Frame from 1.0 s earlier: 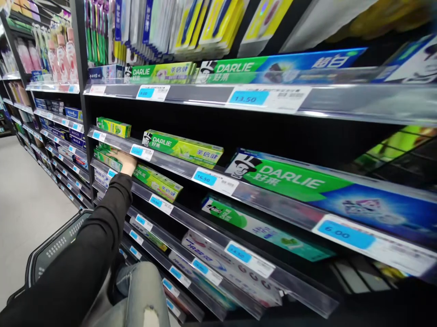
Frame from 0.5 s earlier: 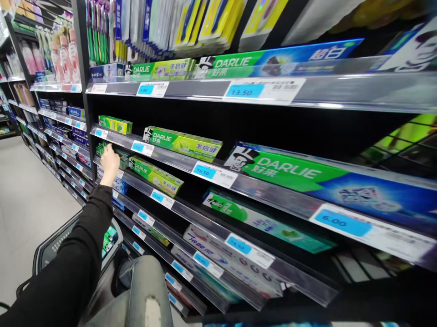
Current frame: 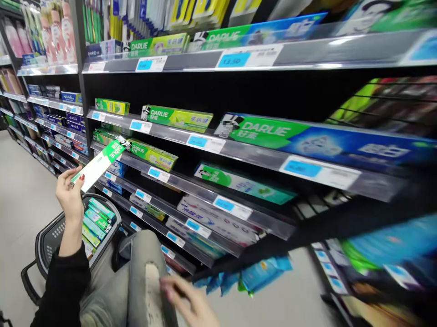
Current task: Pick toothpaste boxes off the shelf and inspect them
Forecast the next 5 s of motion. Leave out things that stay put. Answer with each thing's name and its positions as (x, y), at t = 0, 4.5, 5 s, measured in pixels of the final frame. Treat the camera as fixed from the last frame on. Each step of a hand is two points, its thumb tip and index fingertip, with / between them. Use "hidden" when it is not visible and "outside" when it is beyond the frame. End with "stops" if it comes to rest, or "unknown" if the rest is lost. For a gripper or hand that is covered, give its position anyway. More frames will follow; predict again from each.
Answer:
green and gold Darlie toothpaste box: (100, 163) (201, 278) (192, 271)
left hand: (85, 176)/(76, 170) (156, 279)/(152, 229) (157, 279)/(151, 228)
right hand: (168, 273)/(161, 279) outside/(278, 286) outside/(263, 280)

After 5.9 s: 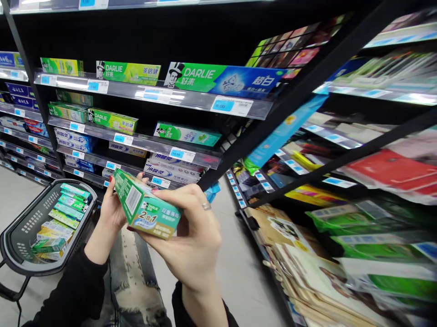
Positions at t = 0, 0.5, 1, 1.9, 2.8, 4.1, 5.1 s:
green and gold Darlie toothpaste box: (145, 205) (147, 205) (140, 184) (142, 186) (147, 186) (146, 184) (154, 185)
left hand: (116, 174)/(137, 179) (115, 175)/(138, 172) (105, 173)/(109, 157) (116, 184)/(113, 164) (108, 184)/(115, 164) (104, 178)/(114, 162) (105, 175)/(111, 168)
right hand: (133, 212)/(151, 194) (134, 212)/(153, 195) (169, 201)/(180, 180) (173, 205)/(184, 181) (182, 204)/(191, 181) (171, 202)/(180, 182) (189, 198)/(183, 193)

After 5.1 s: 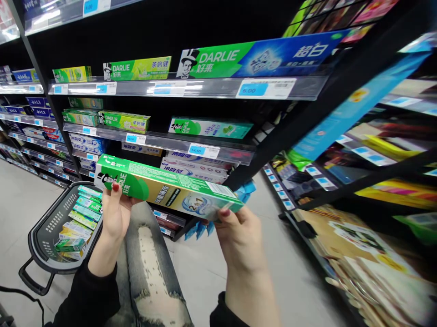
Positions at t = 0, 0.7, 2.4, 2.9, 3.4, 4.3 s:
green and gold Darlie toothpaste box: (167, 189) (170, 191) (69, 251) stops
left hand: (116, 179)/(123, 172) (122, 176)/(128, 173) (81, 177)/(80, 175) unknown
right hand: (213, 203)/(206, 196) (220, 194)/(211, 197) (131, 231)/(130, 234) (134, 227)/(131, 233) (134, 228)/(130, 232) (134, 212)/(131, 206)

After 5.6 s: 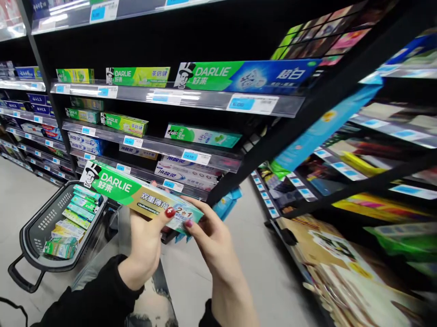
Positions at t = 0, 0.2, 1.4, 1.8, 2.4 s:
green and gold Darlie toothpaste box: (140, 196) (164, 194) (175, 193) stops
left hand: (176, 207)/(146, 179) (147, 197)/(141, 170) (122, 194)/(123, 188) (123, 193)/(120, 166) (122, 192)/(120, 164)
right hand: (186, 216)/(181, 197) (211, 202)/(203, 189) (232, 215)/(240, 180) (233, 217)/(242, 182) (234, 217)/(244, 183)

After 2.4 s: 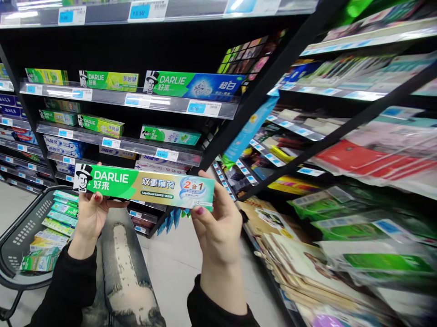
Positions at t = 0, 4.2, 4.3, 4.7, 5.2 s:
green and gold Darlie toothpaste box: (143, 185) (126, 202) (120, 202) (116, 193) (147, 200)
left hand: (99, 191)/(97, 165) (136, 202)/(121, 191) (132, 199)/(109, 188) (68, 187)/(71, 171) (75, 202)/(86, 170)

